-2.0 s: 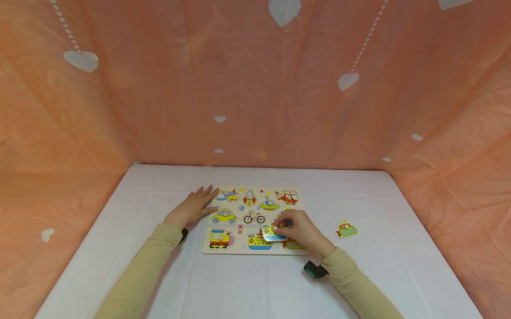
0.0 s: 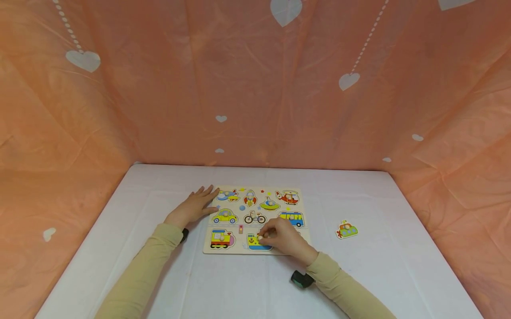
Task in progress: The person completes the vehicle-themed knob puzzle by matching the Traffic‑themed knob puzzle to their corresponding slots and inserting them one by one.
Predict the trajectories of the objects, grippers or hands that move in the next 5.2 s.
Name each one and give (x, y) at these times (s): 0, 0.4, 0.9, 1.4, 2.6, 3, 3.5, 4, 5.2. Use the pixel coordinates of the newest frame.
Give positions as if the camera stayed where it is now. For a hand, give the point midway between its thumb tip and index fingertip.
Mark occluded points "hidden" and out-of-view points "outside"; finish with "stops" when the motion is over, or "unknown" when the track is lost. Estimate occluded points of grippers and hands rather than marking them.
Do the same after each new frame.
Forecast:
green submarine puzzle piece: (347, 230) (347, 230) (347, 230) (347, 230) (347, 230) (347, 230) (346, 230) (346, 230) (328, 227)
right hand: (255, 240) (256, 240) (268, 233) (289, 224) (332, 222) (340, 223) (344, 225) (343, 228) (329, 224)

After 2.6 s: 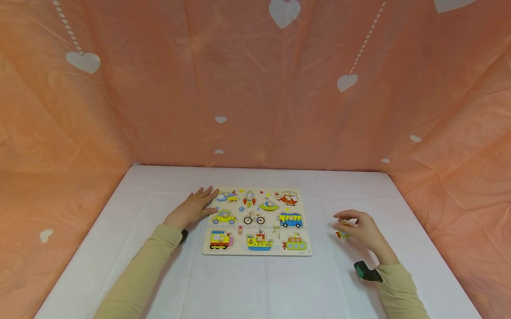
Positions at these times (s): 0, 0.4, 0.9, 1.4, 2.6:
green submarine puzzle piece: (344, 232) (344, 232) (345, 230) (345, 231) (327, 227)
right hand: (331, 222) (339, 224) (343, 225) (342, 228) (328, 225)

